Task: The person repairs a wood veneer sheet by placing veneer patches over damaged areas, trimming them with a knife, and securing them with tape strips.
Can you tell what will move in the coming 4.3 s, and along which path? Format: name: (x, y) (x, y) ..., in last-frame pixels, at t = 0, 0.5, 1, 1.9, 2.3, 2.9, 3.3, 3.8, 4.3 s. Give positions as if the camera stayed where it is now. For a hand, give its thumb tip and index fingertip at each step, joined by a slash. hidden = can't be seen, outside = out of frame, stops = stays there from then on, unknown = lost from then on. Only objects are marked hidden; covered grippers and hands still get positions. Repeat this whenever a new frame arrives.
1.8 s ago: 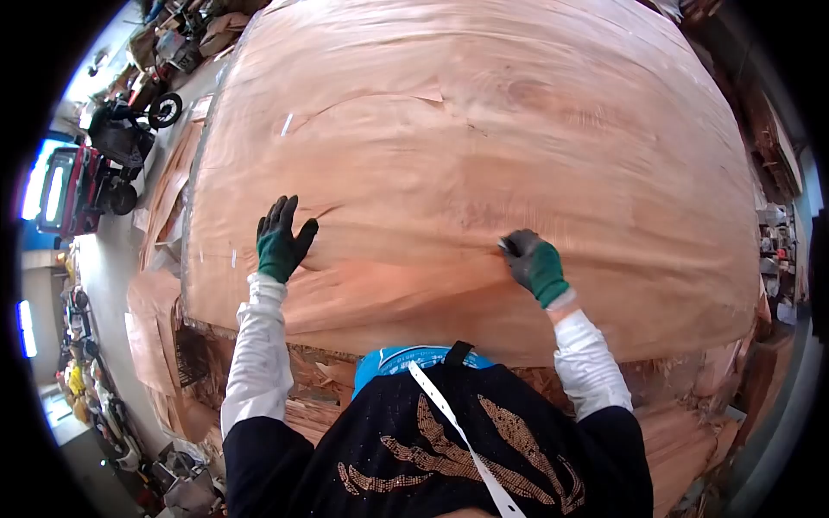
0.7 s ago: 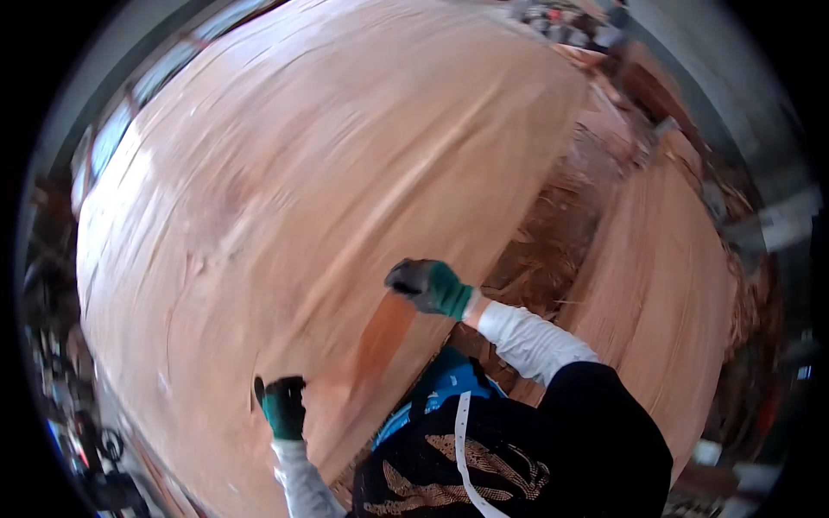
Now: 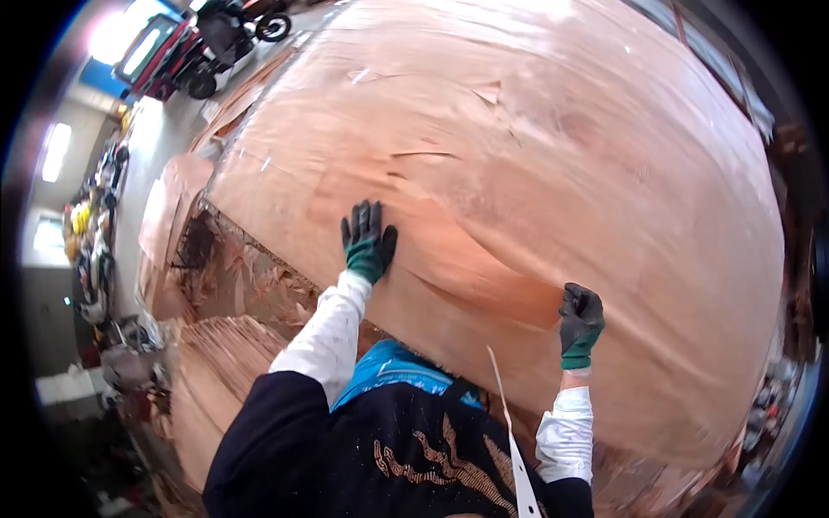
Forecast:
long reddish veneer strip: (447, 253) (479, 156) (484, 155) (487, 193) (480, 192) (426, 115) (436, 94) (443, 99) (416, 81)
utility knife: hidden hidden hidden hidden hidden (528, 154) (519, 150) (507, 146) hidden
left hand: (393, 230)/(376, 204) (378, 134)/(364, 118) (351, 159)/(339, 138) (433, 130)/(430, 95) (422, 126)/(417, 117) (393, 34)/(387, 15) (452, 123)/(452, 99) (447, 104)/(447, 86) (435, 111)/(444, 79)
right hand: (569, 297)/(573, 288) (567, 274)/(577, 259) (553, 274)/(567, 256) (596, 213)/(599, 199) (591, 218)/(594, 219) (525, 152)/(530, 161) (537, 131)/(542, 136) (501, 153)/(509, 140) (440, 103)/(440, 99)

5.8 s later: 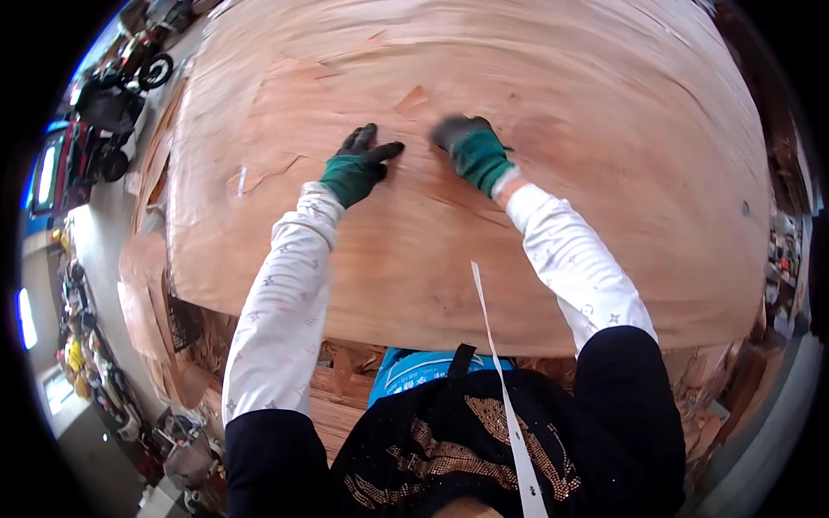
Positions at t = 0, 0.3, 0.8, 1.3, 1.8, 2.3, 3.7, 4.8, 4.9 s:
long reddish veneer strip: (339, 129) (389, 137) (353, 130) (318, 126) (181, 127) (106, 213) hidden hidden hidden
utility knife: hidden hidden hidden (475, 209) (438, 180) (413, 172) (455, 160) hidden hidden
long white perforated tape strip: (506, 399) (506, 399) (506, 399) (506, 399) (506, 399) (483, 464) (296, 168) (473, 211) (475, 211)
oval veneer patch: hidden hidden hidden (454, 170) (439, 166) (417, 163) (440, 157) (480, 197) (480, 197)
right hand: (450, 142)/(444, 140) (524, 224)/(520, 216) (492, 205)/(497, 186) (452, 192)/(449, 172) (440, 170)/(444, 146) (423, 167)/(417, 151) (398, 163)/(396, 153) (550, 229)/(541, 203) (541, 229)/(535, 202)

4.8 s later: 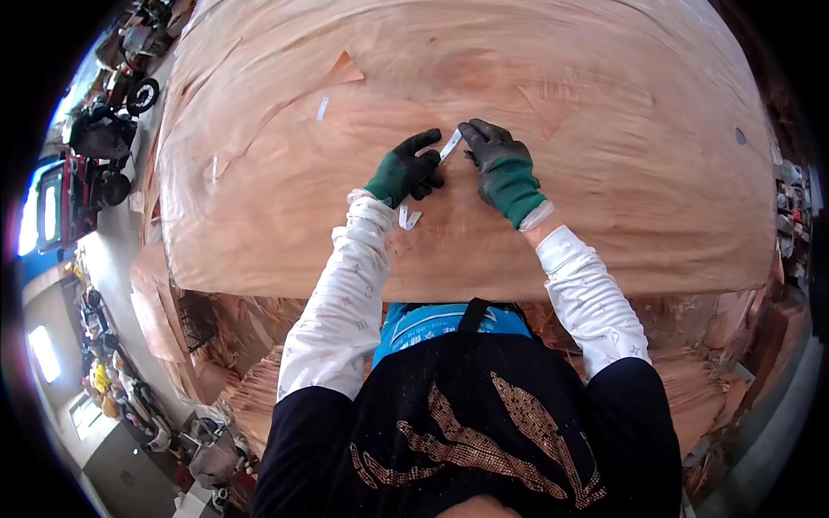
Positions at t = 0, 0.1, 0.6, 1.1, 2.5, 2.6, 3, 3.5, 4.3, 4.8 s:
utility knife: hidden hidden (500, 189) hidden (476, 200) (486, 178) (493, 173) (479, 159) (501, 193) (401, 131)
long white perforated tape strip: (434, 162) (435, 162) (369, 197) (417, 184) (460, 117) (462, 112) (440, 141) (443, 151) (401, 157) (400, 127)
left hand: (437, 153)/(438, 138) (437, 154)/(437, 138) (384, 138)/(395, 136) (438, 127)/(442, 119) (451, 110)/(460, 105) (454, 108)/(462, 103) (437, 135)/(439, 130) (433, 162)/(435, 146) (379, 155)/(379, 145) (393, 108)/(394, 105)
right hand: (484, 150)/(466, 125) (476, 153)/(460, 126) (484, 168)/(484, 151) (455, 160)/(463, 140) (468, 160)/(473, 152) (474, 165)/(476, 159) (481, 177)/(475, 165) (463, 170)/(460, 147) (456, 169)/(450, 146) (405, 123)/(401, 102)

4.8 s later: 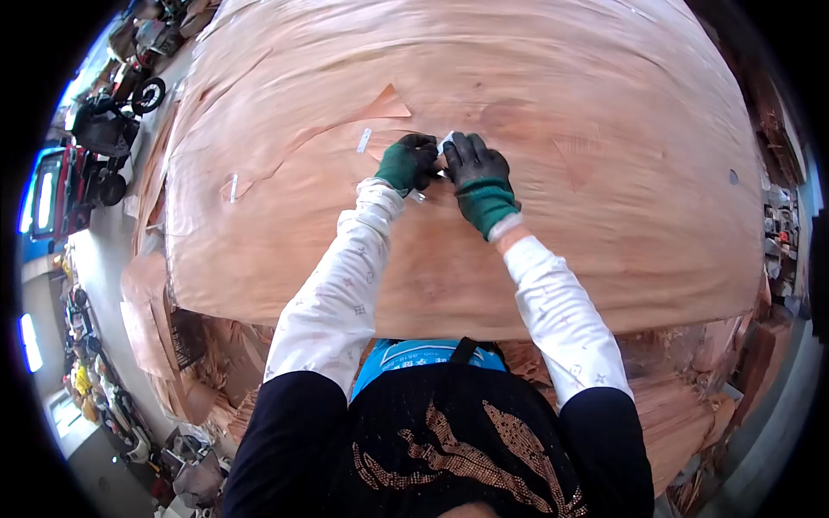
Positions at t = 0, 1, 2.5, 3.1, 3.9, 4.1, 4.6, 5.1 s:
long reddish veneer strip: hidden (161, 197) (185, 127) (193, 147) (566, 257) (652, 252) (753, 264) (767, 266)
utility knife: (447, 175) (461, 214) hidden hidden (625, 383) (641, 372) (718, 380) (746, 333)
long white perforated tape strip: (430, 166) (358, 206) (387, 384) stops
left hand: (437, 150)/(436, 146) (343, 196)/(335, 198) (193, 126)/(189, 105) (175, 134)/(179, 129) (636, 283)/(635, 273) (705, 267)/(713, 262) (782, 269)/(785, 264) (795, 284)/(795, 279)
right hand: (451, 168)/(450, 146) (412, 200)/(402, 180) (423, 239)/(432, 196) (425, 238)/(436, 202) (620, 385)/(624, 376) (644, 374)/(643, 367) (724, 362)/(730, 349) (756, 315)/(751, 309)

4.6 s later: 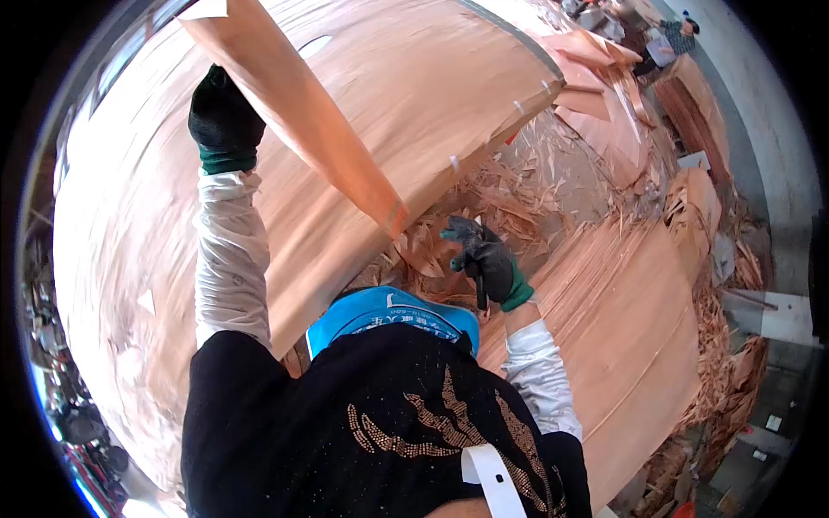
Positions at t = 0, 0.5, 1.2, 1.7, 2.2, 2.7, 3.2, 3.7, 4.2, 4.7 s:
long reddish veneer strip: (304, 117) (410, 45) (449, 77) (436, 60) (451, 50) (452, 46) (447, 55) (455, 52) stops
utility knife: (479, 282) (529, 141) (505, 35) (474, 22) (473, 21) (528, 22) (508, 15) (487, 9) (463, 3) (460, 5)
left hand: (253, 78)/(249, 67) outside (431, 100)/(427, 99) (433, 73)/(426, 82) (474, 24)/(461, 14) (473, 24)/(461, 13) (451, 23)/(441, 13) (455, 23)/(449, 10) (457, 25)/(456, 18) (456, 27)/(455, 20)
right hand: (461, 249)/(451, 221) (513, 104)/(494, 111) (500, 37)/(494, 32) (474, 23)/(470, 20) (473, 21)/(466, 17) (517, 13)/(506, 11) (475, 13)/(466, 10) (466, 24)/(460, 24) (468, 3)/(461, 2) (455, 16)/(451, 16)

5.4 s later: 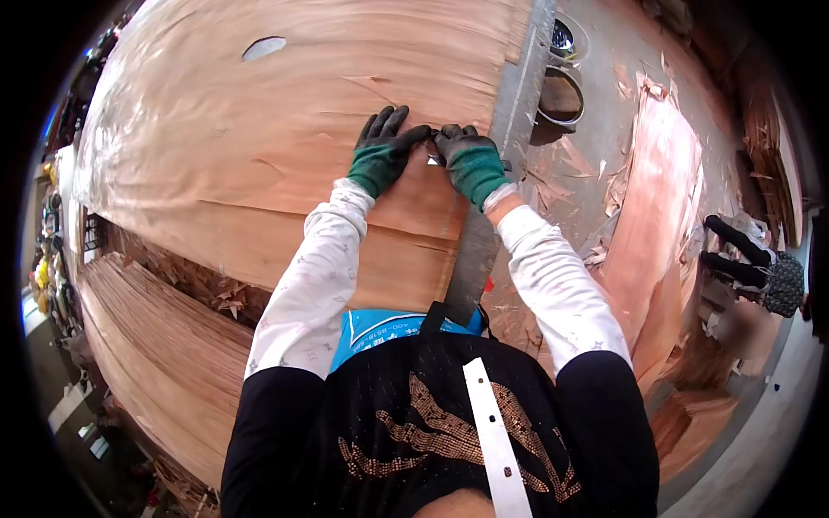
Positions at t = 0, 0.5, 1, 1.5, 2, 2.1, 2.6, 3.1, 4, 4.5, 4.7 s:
long reddish veneer strip: (339, 179) (272, 189) (256, 193) (256, 193) (256, 193) (256, 193) (256, 193) (256, 193) (256, 193) (256, 193) (265, 193)
utility knife: (466, 163) (461, 165) (451, 167) (426, 167) (459, 162) (461, 163) (490, 166) (516, 167) (416, 198) (356, 221) (336, 175)
long white perforated tape strip: (496, 438) (496, 438) (400, 188) (396, 156) (352, 152) (337, 129) (475, 134) (450, 144) (437, 181) (276, 231) (218, 229)
small wedge-shaped veneer patch: hidden (422, 138) (415, 141) (411, 142) (406, 142) (405, 142) hidden hidden (444, 137) stops
left hand: (408, 140)/(423, 123) (276, 147)/(267, 122) (391, 193)/(401, 189) (405, 142)/(403, 127) (343, 152)/(337, 156) (337, 137)/(335, 139) (469, 139)/(466, 140) (457, 125)/(454, 124) (426, 180)/(438, 157) (274, 236)/(256, 214) (214, 229)/(197, 213)
right hand: (447, 151)/(438, 136) (434, 154)/(431, 131) (429, 154)/(428, 136) (428, 158)/(416, 132) (419, 160)/(409, 142) (420, 163)/(409, 138) (494, 152)/(493, 128) (483, 152)/(478, 131) (449, 187)/(450, 165) (353, 231)/(352, 209) (332, 183)/(335, 160)

